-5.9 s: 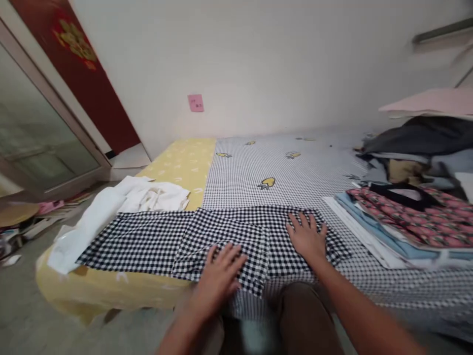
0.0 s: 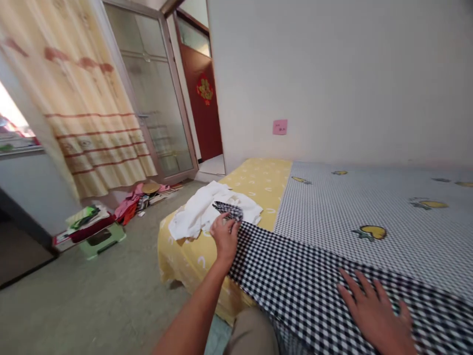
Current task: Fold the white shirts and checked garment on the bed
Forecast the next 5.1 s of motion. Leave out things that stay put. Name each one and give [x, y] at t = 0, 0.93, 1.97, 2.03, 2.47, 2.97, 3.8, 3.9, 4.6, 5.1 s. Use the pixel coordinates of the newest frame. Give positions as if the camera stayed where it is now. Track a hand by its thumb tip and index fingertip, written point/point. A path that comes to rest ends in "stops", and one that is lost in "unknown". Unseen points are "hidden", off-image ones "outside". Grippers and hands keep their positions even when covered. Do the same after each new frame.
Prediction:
black-and-white checked garment: [310, 288] [365, 313] [353, 309] [352, 310] [331, 313] [340, 311] [352, 309] [357, 315] [346, 299] [346, 299]
left hand: [234, 226]/[237, 225] [318, 265]/[324, 262] outside outside outside/[319, 345] [288, 334]/[298, 312] [287, 354]/[306, 351] outside/[306, 353] [277, 273]/[267, 251] [271, 254]/[265, 242]
right hand: [341, 289]/[340, 265] [340, 286]/[340, 269] [354, 279]/[348, 288] [349, 279]/[346, 288] [278, 217]/[281, 214] unknown

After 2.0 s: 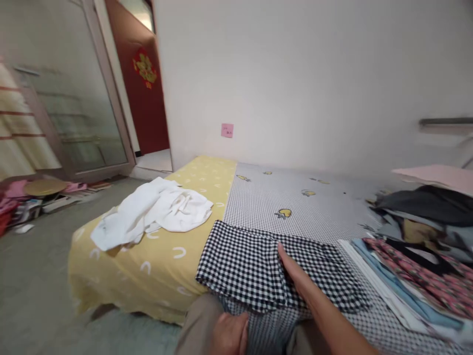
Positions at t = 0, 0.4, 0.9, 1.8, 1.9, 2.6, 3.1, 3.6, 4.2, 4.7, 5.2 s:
black-and-white checked garment: [275, 270] [265, 274] [269, 272] [275, 269] [278, 271] [272, 262] stops
left hand: [242, 326]/[250, 320] [251, 318]/[256, 303] [234, 308]/[242, 286] [233, 325]/[247, 315] [234, 327]/[247, 316] [226, 260]/[218, 243] [221, 245]/[216, 235] [219, 233]/[214, 225] [206, 249]/[202, 238] [223, 245]/[224, 231] [249, 257]/[247, 242]
right hand: [273, 249]/[272, 257] [228, 210]/[230, 207] unknown

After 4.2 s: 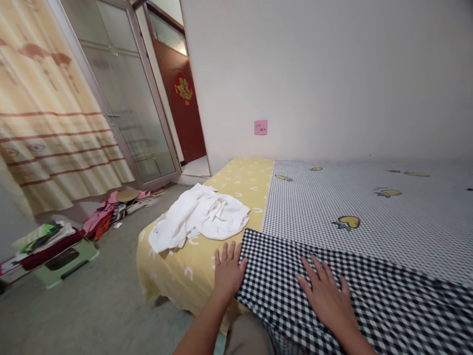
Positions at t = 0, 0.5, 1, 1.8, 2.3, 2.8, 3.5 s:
left hand: [245, 258]/[240, 245] [263, 257]/[264, 240] [298, 275]/[294, 255] [313, 269]/[309, 254] [325, 279]/[318, 259] [325, 277]/[319, 257] [326, 275]/[320, 255]
right hand: [299, 274]/[304, 259] [297, 269]/[302, 255] [313, 271]/[311, 253] [388, 278]/[388, 264] [389, 275]/[386, 261] outside/[428, 326] outside

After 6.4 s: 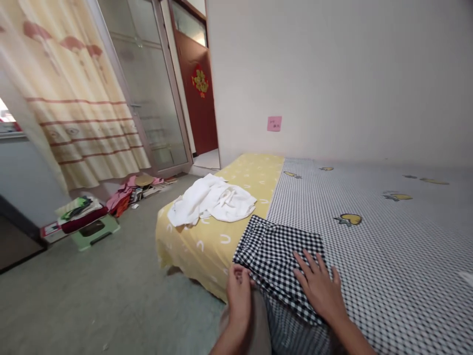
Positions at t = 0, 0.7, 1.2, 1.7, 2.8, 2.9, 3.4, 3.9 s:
left hand: [245, 268]/[246, 272] [249, 257]/[244, 255] [250, 248]/[247, 247] [242, 247]/[242, 244] [265, 239]/[263, 225] unknown
right hand: [294, 271]/[294, 255] [295, 272]/[295, 256] [297, 270]/[297, 256] [297, 269]/[298, 255] [290, 232]/[299, 227] [298, 235]/[307, 230] [331, 285]/[334, 269] [348, 347]/[341, 335]

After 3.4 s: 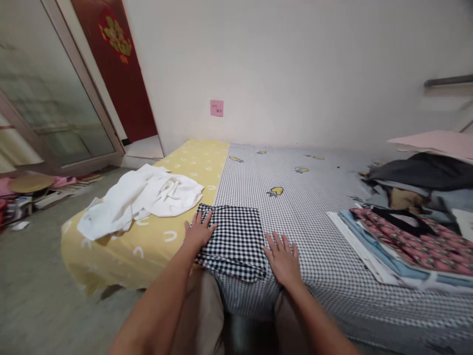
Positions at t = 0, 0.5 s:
left hand: [214, 225]/[209, 213] [182, 253]/[190, 235]
right hand: [266, 249]/[268, 236] [277, 292]/[273, 284]

